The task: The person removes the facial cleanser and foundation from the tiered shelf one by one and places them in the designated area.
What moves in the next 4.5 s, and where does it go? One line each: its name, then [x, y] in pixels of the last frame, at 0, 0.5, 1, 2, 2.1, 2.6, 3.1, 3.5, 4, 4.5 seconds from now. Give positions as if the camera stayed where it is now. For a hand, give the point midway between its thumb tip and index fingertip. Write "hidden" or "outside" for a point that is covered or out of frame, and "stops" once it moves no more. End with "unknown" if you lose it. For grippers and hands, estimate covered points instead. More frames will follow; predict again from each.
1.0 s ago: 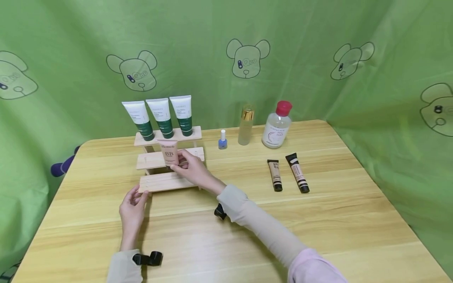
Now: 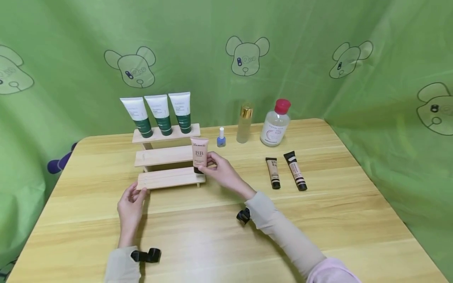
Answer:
pink BB cream tube with black cap: [200, 155] [217, 156] [230, 160] [243, 167] [243, 167] [244, 170] stops
right hand: [212, 163] [228, 165] [242, 170] [256, 175] [256, 175] [256, 176] [256, 176] [258, 176] stops

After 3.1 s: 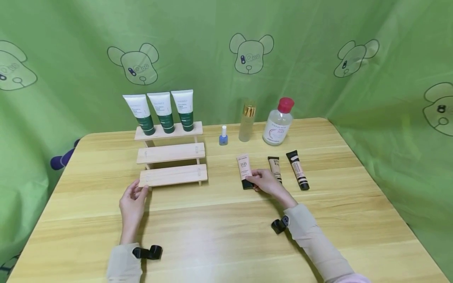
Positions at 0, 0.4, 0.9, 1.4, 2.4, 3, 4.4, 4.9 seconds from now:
right hand: [259, 175] [260, 176] [261, 175] [262, 174] [237, 150] [213, 130] [198, 117] [198, 119]

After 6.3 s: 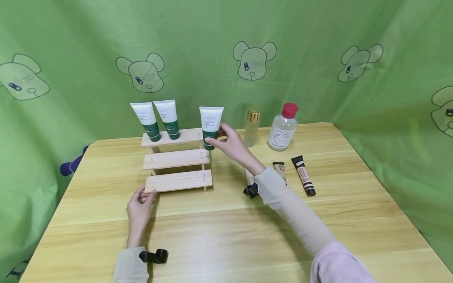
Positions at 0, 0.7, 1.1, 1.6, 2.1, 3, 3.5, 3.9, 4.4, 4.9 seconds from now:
white and green facial cleanser tube: [210, 127] [244, 150] [273, 158] [282, 164] [292, 176] [304, 196] [313, 205] [321, 211] [326, 218] [324, 224]
right hand: [221, 134] [253, 157] [279, 163] [288, 168] [300, 180] [313, 200] [322, 209] [332, 216] [341, 222] [344, 227]

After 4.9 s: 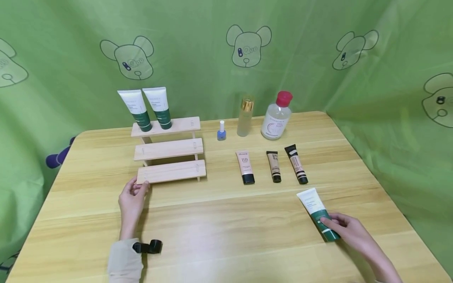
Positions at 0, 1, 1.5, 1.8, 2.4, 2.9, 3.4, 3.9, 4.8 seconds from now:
right hand: [335, 214] [335, 215] [338, 213] [341, 212] [337, 206] [324, 196] [299, 185] [279, 176] [240, 158]

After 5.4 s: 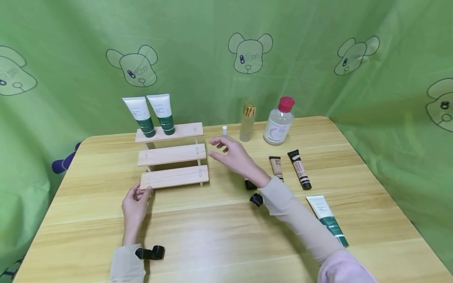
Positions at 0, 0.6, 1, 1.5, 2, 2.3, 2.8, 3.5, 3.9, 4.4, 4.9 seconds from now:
white and green facial cleanser tube: [163, 114] [163, 114] [163, 114] [163, 114] [163, 114] [163, 114] [163, 114] [165, 116] [166, 118] [169, 124] [175, 131]
right hand: [220, 148] [196, 136] [189, 131] [184, 123] [179, 121] [178, 121] [176, 121] [177, 122] [178, 124] [181, 132] [188, 140]

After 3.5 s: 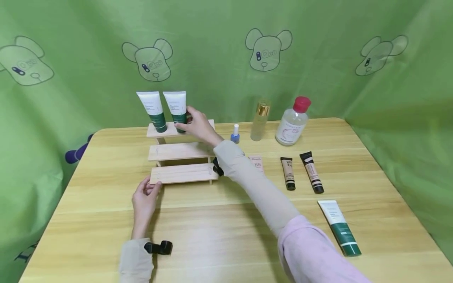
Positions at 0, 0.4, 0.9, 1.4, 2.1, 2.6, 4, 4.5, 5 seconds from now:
white and green facial cleanser tube: [178, 112] [178, 114] [181, 121] [187, 128] [198, 139] [213, 149] [247, 173] [258, 180] [269, 188]
right hand: [189, 119] [190, 121] [193, 129] [199, 137] [209, 148] [223, 157] [256, 182] [266, 190] [276, 198]

